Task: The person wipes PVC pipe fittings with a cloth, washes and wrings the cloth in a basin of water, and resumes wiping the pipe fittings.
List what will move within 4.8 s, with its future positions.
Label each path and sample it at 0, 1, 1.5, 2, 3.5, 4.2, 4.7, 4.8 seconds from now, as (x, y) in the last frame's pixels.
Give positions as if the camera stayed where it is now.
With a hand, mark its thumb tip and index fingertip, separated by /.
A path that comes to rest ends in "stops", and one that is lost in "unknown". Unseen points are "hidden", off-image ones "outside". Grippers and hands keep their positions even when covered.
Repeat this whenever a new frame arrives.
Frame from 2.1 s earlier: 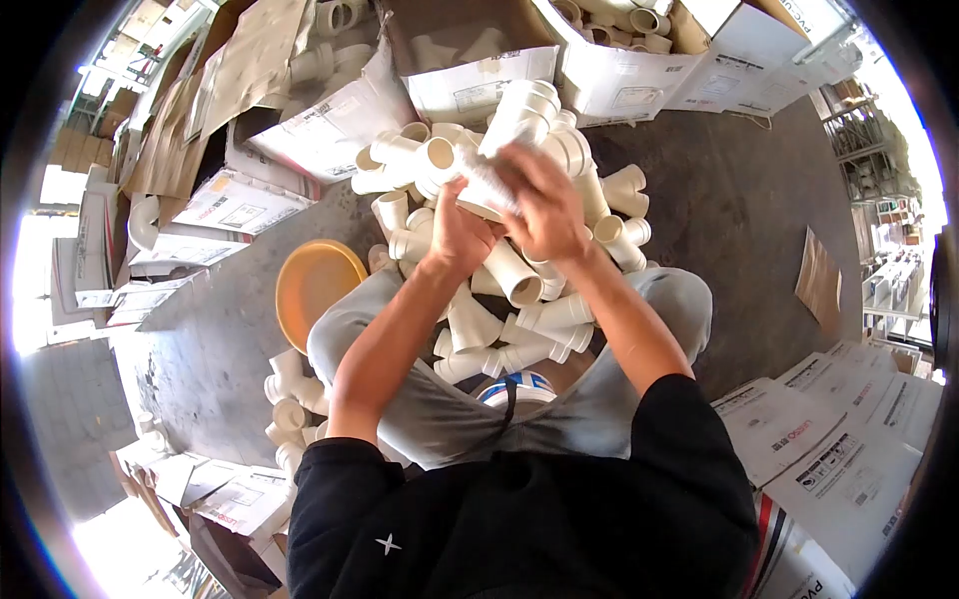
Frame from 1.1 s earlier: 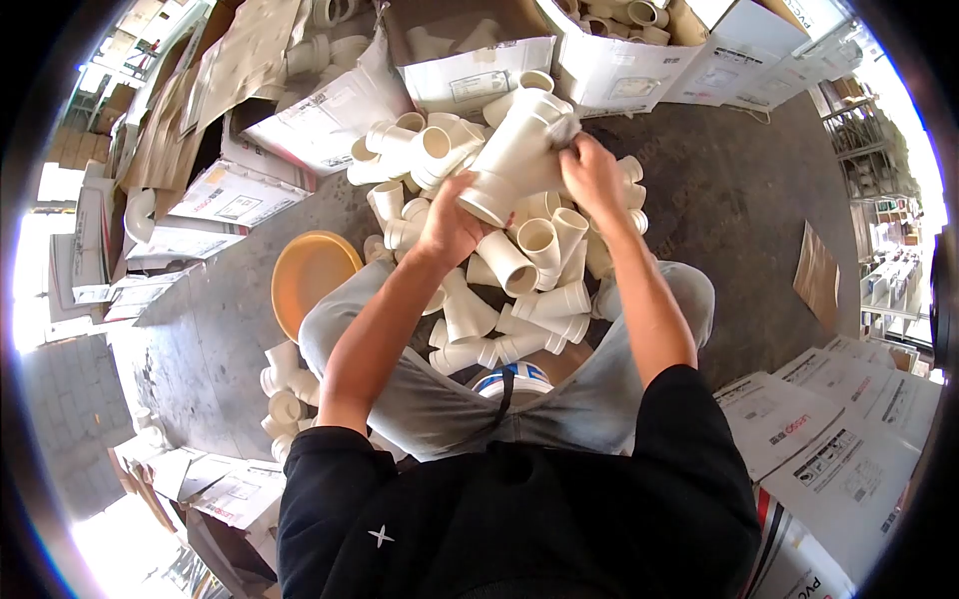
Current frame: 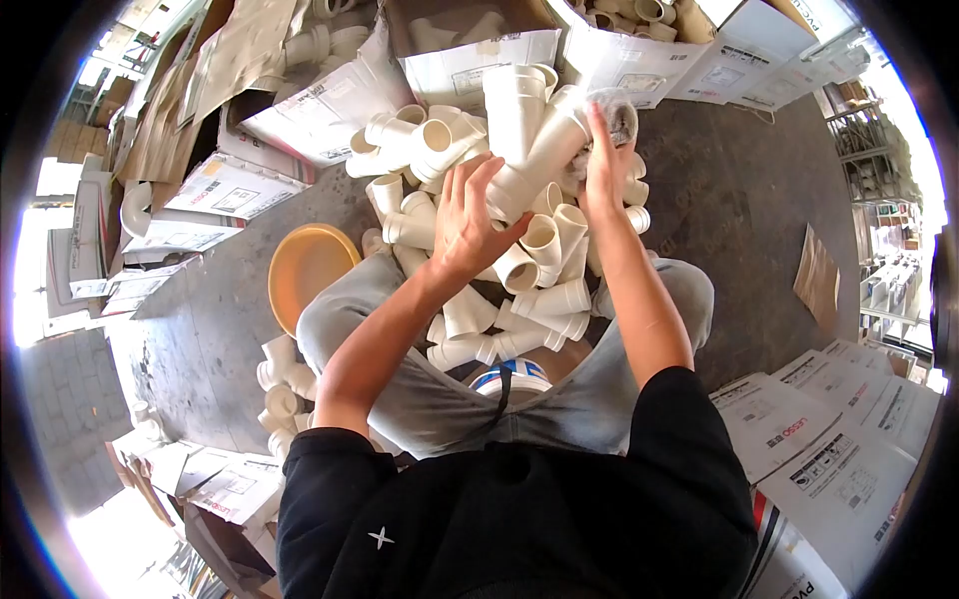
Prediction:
white PVC Y-shaped pipe fitting: (532, 142) (486, 183) (470, 183) (466, 164) (478, 184) (478, 166) (474, 160) (463, 154)
grey-white cloth: (611, 120) (519, 152) (490, 188) (458, 252) (519, 151) (479, 197) stops
left hand: (525, 215)/(498, 158) (423, 137)/(459, 145) (430, 148)/(457, 154) (415, 136)/(435, 151) (433, 144)/(445, 151) (453, 152)/(462, 150) (445, 146)/(451, 146) (430, 141)/(438, 142)
right hand: (593, 109)/(610, 108) (509, 152)/(498, 124) (492, 197)/(468, 158) (471, 258)/(434, 234) (500, 164)/(502, 161) (482, 216)/(480, 170) (481, 214)/(479, 168) (483, 218)/(472, 174)

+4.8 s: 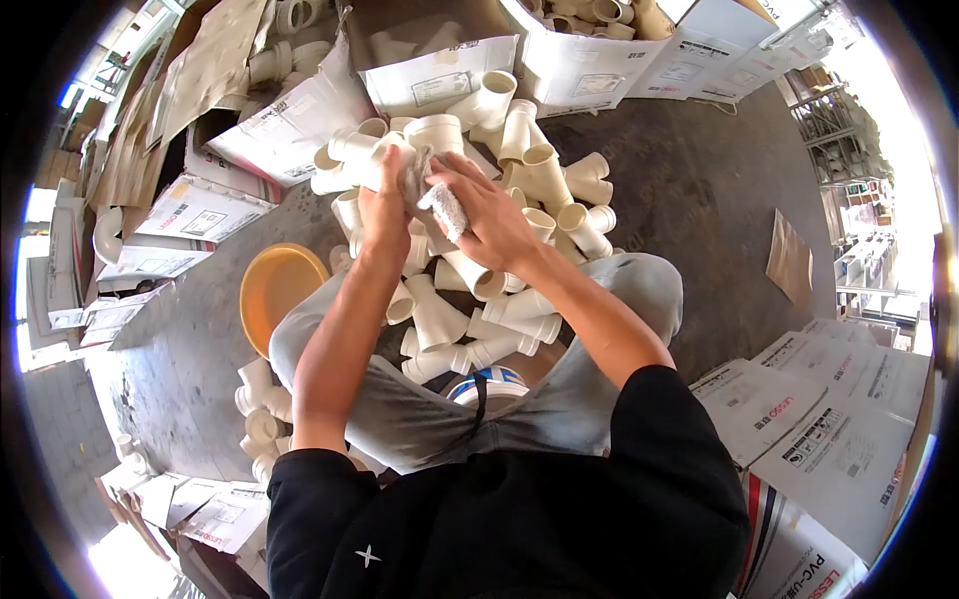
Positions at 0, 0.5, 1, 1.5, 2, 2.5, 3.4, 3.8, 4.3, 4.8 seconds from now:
white PVC Y-shaped pipe fitting: (423, 162) (438, 202) (494, 166) (588, 180) (597, 187) (589, 184) (468, 193) (474, 180) (446, 176) (450, 184)
grey-white cloth: (437, 202) (451, 167) (504, 193) (576, 229) (565, 234) (553, 257) (477, 170) (506, 135) (499, 155) (548, 161)
left hand: (389, 151)/(398, 152) (406, 154)/(414, 157) (471, 136)/(481, 143) (558, 149)/(572, 158) (557, 158)/(581, 171) (549, 149)/(569, 157) (443, 148)/(452, 145) (497, 216)/(460, 162) (469, 198)/(426, 148) (454, 176)/(429, 148)
right hand: (445, 224)/(431, 180) (447, 193)/(456, 141) (506, 215)/(509, 153) (577, 255)/(598, 187) (567, 261)/(591, 193) (556, 287)/(583, 218) (483, 187)/(468, 134) (505, 136)/(494, 161) (498, 153)/(472, 144) (573, 123)/(547, 120)

